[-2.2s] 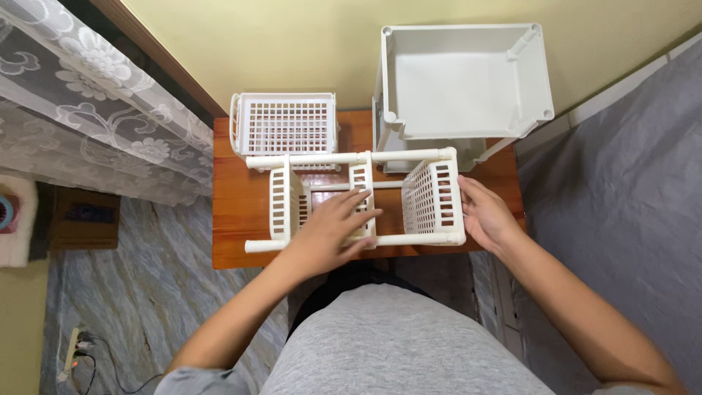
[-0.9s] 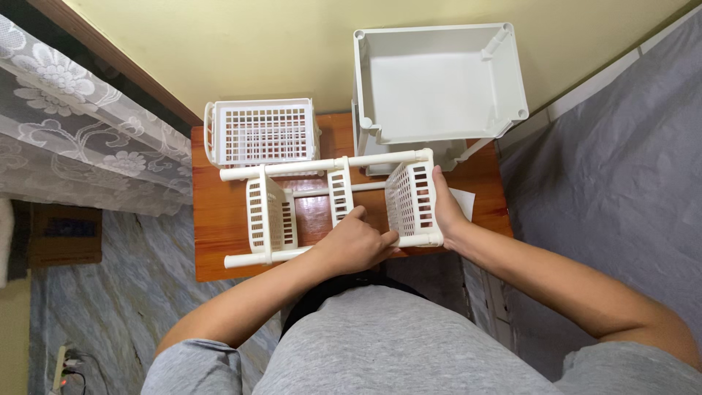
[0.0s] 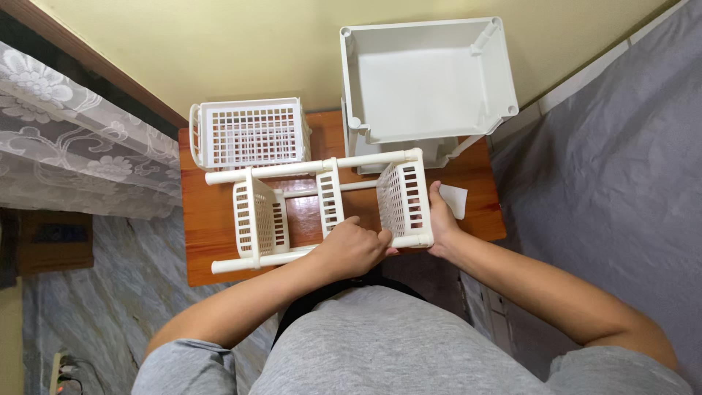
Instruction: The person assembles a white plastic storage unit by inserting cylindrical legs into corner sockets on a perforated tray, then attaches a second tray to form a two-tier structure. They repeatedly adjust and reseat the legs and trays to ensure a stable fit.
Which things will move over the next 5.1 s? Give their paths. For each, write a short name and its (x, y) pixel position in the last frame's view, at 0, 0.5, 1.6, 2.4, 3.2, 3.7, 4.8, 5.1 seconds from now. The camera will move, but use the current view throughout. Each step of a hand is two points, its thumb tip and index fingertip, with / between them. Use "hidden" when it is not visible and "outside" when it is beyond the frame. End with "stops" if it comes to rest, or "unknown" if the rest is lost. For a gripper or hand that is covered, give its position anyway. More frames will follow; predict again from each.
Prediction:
left hand: (395, 255)/(374, 247) (394, 257)/(373, 248) (383, 259)/(364, 253) (372, 190)/(375, 164) (368, 168)/(370, 166) (368, 167)/(368, 167) (369, 168)/(368, 164) (370, 169)/(369, 158)
right hand: (438, 183)/(399, 194) (434, 187)/(409, 197) (446, 248)/(438, 181) (451, 181)/(429, 159) (450, 154)/(421, 150) (445, 154)/(414, 154) (440, 154)/(416, 158) (448, 154)/(417, 157)

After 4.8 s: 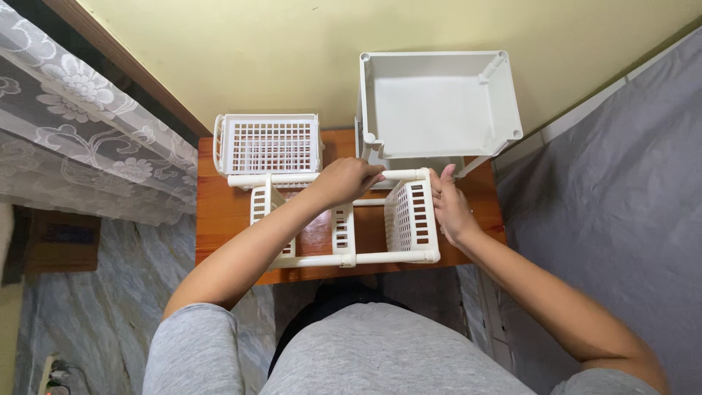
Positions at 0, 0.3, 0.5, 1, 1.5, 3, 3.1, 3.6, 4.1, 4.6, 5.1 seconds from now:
folded white wipe: hidden hidden hidden hidden hidden (455, 220) (456, 219) (454, 199) (427, 209) (429, 219) (426, 211)
left hand: (382, 178)/(381, 174) (383, 179)/(382, 169) (378, 187)/(376, 161) (360, 220)/(334, 197) (360, 224)/(322, 195) (362, 221)/(332, 219) (362, 221)/(333, 219) (362, 223)/(325, 205) (358, 237)/(352, 195) stops
right hand: (452, 168)/(426, 172) (459, 169)/(428, 171) (460, 171)/(431, 171) (429, 201)/(419, 201) (426, 200)/(416, 201) (460, 212)/(476, 215) (454, 216)/(479, 222) (458, 209)/(467, 196) (437, 231)/(418, 215) (433, 239)/(416, 228) (435, 230)/(415, 220)

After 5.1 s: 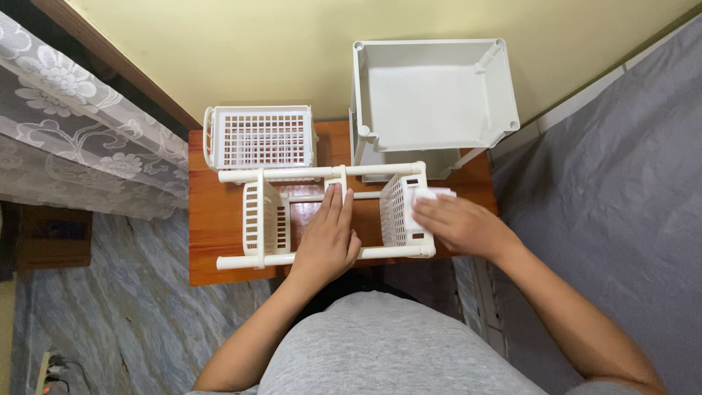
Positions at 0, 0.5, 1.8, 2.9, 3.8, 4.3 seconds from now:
folded white wipe: (422, 205) (405, 246) (390, 165) (425, 177) (429, 171) (425, 165)
left hand: (352, 234)/(347, 192) (353, 230)/(346, 192) (354, 227)/(345, 191) (353, 228)/(345, 189) (389, 175)/(390, 170) (385, 175)/(387, 169)
right hand: (433, 223)/(411, 213) (423, 260)/(393, 251) (403, 179)/(387, 164) (441, 197)/(415, 185) (432, 181)/(428, 158) (429, 175)/(426, 156)

